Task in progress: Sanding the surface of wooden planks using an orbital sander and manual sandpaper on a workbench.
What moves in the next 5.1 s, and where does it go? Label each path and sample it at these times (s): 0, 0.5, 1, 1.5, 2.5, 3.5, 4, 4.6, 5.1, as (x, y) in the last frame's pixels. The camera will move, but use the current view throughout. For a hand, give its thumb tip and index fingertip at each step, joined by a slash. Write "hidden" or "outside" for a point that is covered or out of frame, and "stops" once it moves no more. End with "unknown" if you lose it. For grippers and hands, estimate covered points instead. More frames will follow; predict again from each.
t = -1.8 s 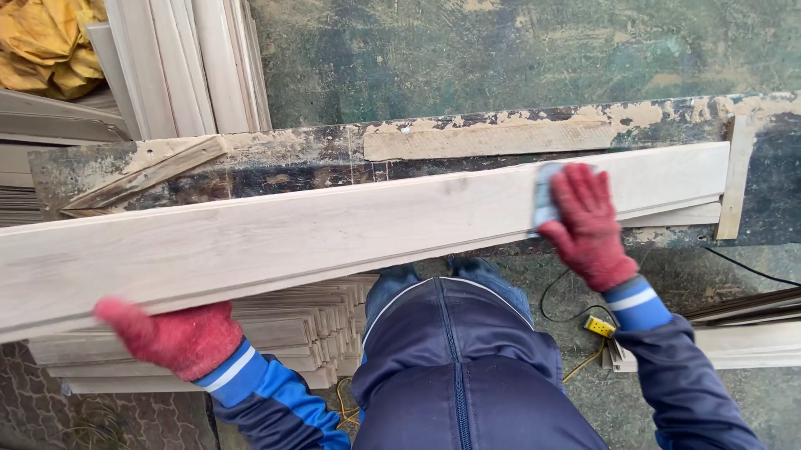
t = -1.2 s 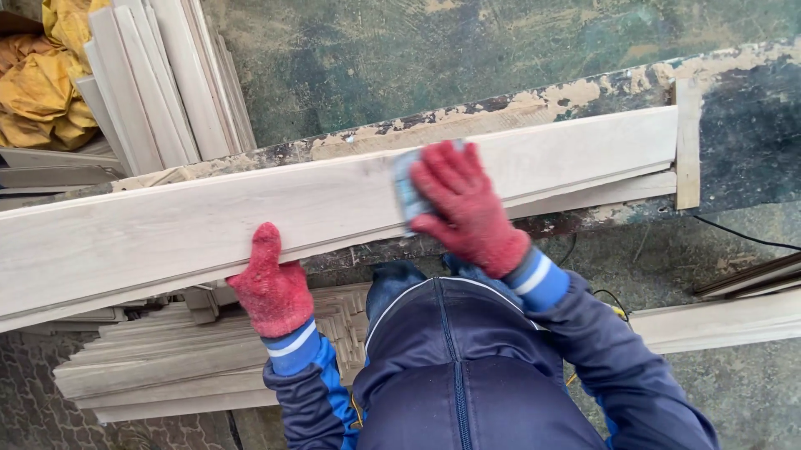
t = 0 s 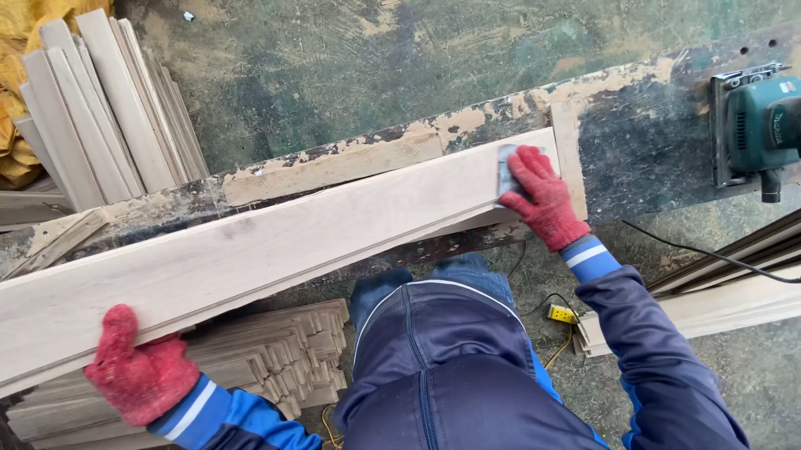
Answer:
long pale wooden plank: (257, 254) (257, 259) (254, 252) (184, 255) (248, 249) (239, 265) (237, 257) (194, 267) (250, 258)
blue-grey sandpaper piece: (517, 174) (526, 158) (518, 157) (320, 219) (516, 165) (468, 178) (435, 189) (262, 244) (346, 222)
left hand: (114, 322)/(113, 311) (74, 344)/(77, 339) (50, 373)/(38, 358) (136, 292)/(121, 288) (122, 306)/(124, 298) (87, 335)/(87, 328) (89, 319)/(96, 316) (139, 299)/(135, 295) (173, 294)/(174, 290)
right hand: (499, 197)/(508, 157) (515, 183)/(517, 144) (508, 184)/(506, 146) (320, 258)/(305, 213) (505, 188)/(508, 154) (462, 204)/(455, 178) (435, 220)/(422, 193) (257, 273)/(245, 249) (339, 251)/(331, 217)

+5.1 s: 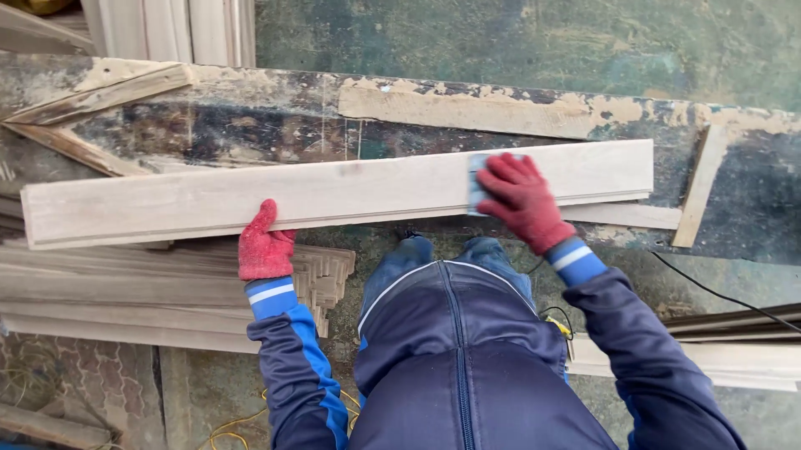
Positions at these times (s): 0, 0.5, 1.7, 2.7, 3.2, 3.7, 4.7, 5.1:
long pale wooden plank: (344, 193) (377, 193) (426, 222) (306, 315) (425, 215) (425, 249) (337, 233) (321, 246)
blue-grey sandpaper piece: (491, 183) (650, 165) (615, 287) (719, 392) (686, 371) (678, 361) (326, 249) (283, 247)
left hand: (267, 206)/(261, 203) (286, 217)/(290, 235) (368, 247)/(361, 228) outside/(115, 329) (393, 235)/(388, 225) (407, 277)/(413, 293) (156, 245)/(162, 246) (171, 251)/(179, 251)
right hand: (472, 210)/(475, 174) (624, 180)/(646, 154) (623, 311)/(623, 294) (731, 419)/(739, 405) (707, 393)/(708, 384) (693, 381)/(693, 369) (329, 276)/(315, 245) (287, 278)/(274, 245)

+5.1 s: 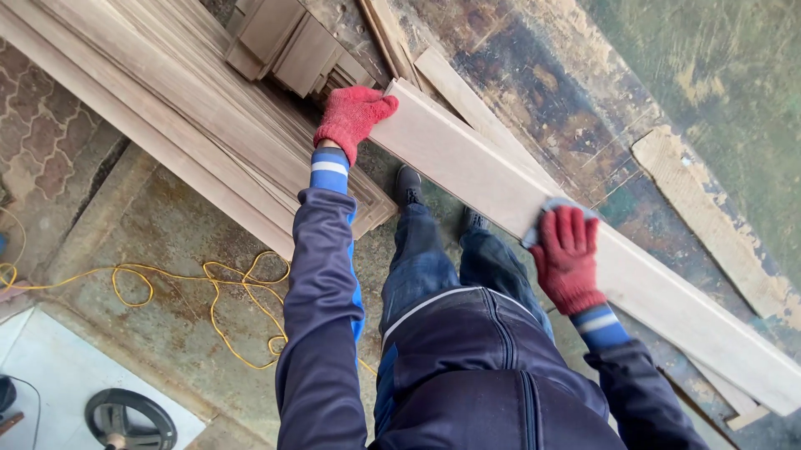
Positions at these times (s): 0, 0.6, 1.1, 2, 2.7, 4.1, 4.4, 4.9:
long pale wooden plank: (588, 250) (565, 210) (561, 220) (577, 205) (581, 225) (584, 225) (577, 219) (577, 218)
blue-grey sandpaper piece: (559, 222) (481, 158) (460, 143) (443, 93) (464, 113) (520, 165) (441, 110) (438, 123)
left hand: (393, 98)/(378, 96) (406, 93)/(399, 97) stops
right hand: (524, 245)/(544, 210) (453, 185)/(467, 148) (427, 167)/(445, 130) (415, 121)/(421, 82) (432, 145)/(436, 123) (485, 175)/(489, 164) (414, 133)/(405, 122) (420, 143)/(399, 132)

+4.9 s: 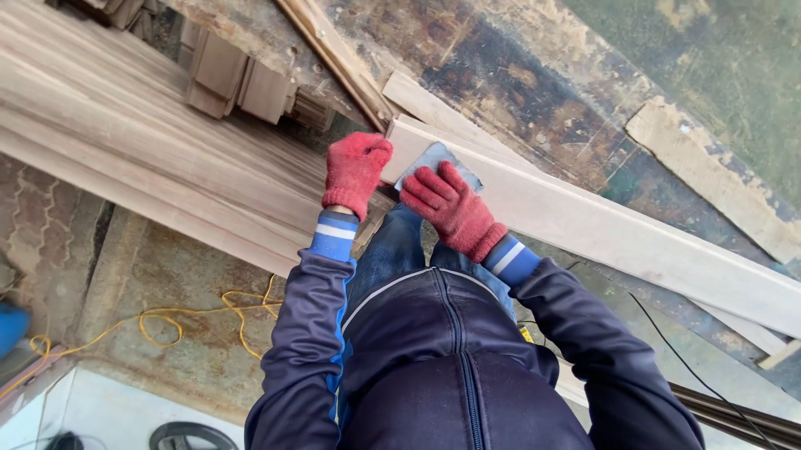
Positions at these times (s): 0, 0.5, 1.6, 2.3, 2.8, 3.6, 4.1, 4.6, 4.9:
long pale wooden plank: (607, 233) (606, 230) (602, 223) (600, 228) (606, 225) (607, 253) (649, 295) (641, 324) (632, 336)
blue-grey sandpaper piece: (438, 174) (460, 163) (526, 199) (417, 163) (418, 160) (450, 225) (469, 280) (469, 304) (430, 304)
left hand: (386, 149)/(384, 145) (389, 153)/(388, 146) (395, 154)/(389, 152) (389, 157)/(385, 154) (383, 158)/(383, 155) (596, 226)/(582, 216) (622, 261)/(604, 238) (629, 270)/(622, 235) (637, 253)/(626, 228)
right hand: (424, 200)/(398, 193) (416, 198)/(419, 162) (477, 218)/(492, 186) (408, 197)/(393, 177) (401, 188)/(392, 174) (457, 242)/(439, 218) (479, 297)/(455, 273) (483, 320)/(457, 306) (442, 318)/(421, 305)

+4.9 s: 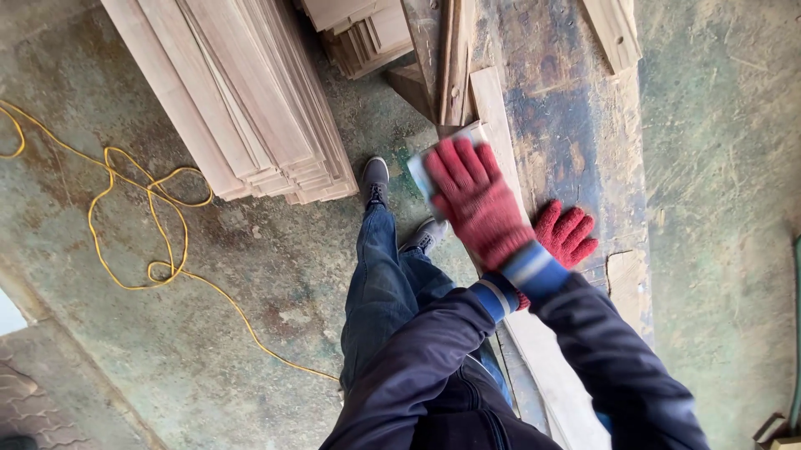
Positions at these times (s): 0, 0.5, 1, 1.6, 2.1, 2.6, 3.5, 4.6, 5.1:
long pale wooden plank: (536, 333) (529, 298) (606, 280) (608, 283) (648, 310) (594, 232) (704, 305) (704, 298) (651, 296)
blue-grey sandpaper piece: (438, 166) (458, 135) (562, 209) (583, 173) (627, 130) (671, 121) (780, 101) (674, 314) (670, 282)
left hand: (584, 265)/(588, 242) (570, 260)/(583, 211) (449, 65)/(417, 51) (526, 58)/(504, 61) (600, 56)/(593, 49) outside outside outside outside
right hand: (435, 190)/(432, 159) (445, 164)/(447, 122) (538, 220)/(564, 190) (549, 188)/(590, 160) (573, 157)/(638, 120) (599, 142)/(700, 115) (701, 119)/outside (635, 308)/(691, 307) (630, 289)/(688, 277)

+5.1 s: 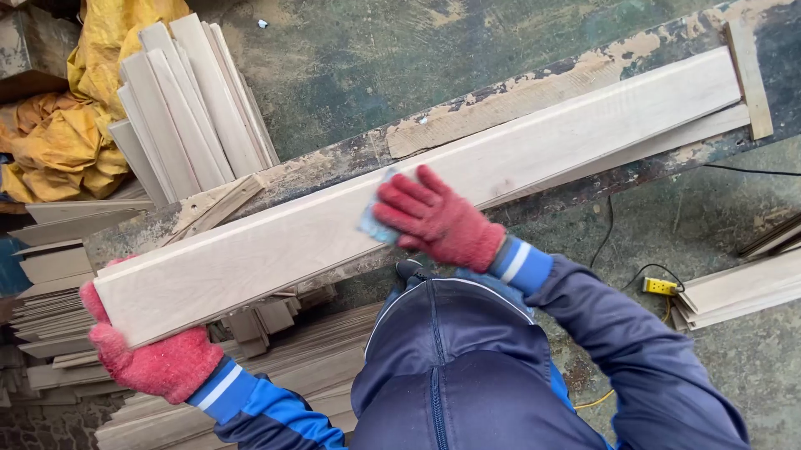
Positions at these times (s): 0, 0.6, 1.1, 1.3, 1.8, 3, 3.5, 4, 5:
long pale wooden plank: (425, 194) (429, 193) (429, 203) (427, 190) (437, 188) (448, 182) (438, 180) (438, 176) (483, 151)
blue-grey sandpaper piece: (388, 209) (492, 173) (596, 151) (541, 159) (623, 130) (694, 101) (693, 93) (700, 91) (668, 101)
left hand: (102, 333)/(88, 286) (104, 335)/(89, 289) (332, 286)/(297, 261) (340, 243)/(341, 248) (342, 240)/(331, 239) (328, 244)/(310, 243) (323, 235)/(296, 235) (323, 231)/(295, 235) (487, 157)/(442, 162)
right hand: (399, 242)/(377, 200) (496, 204)/(485, 166) (586, 170)/(584, 134) (532, 191)/(525, 151) (603, 156)/(607, 120) (678, 118)/(674, 89) (686, 108)/(679, 84) (688, 111)/(686, 87) (653, 113)/(657, 90)

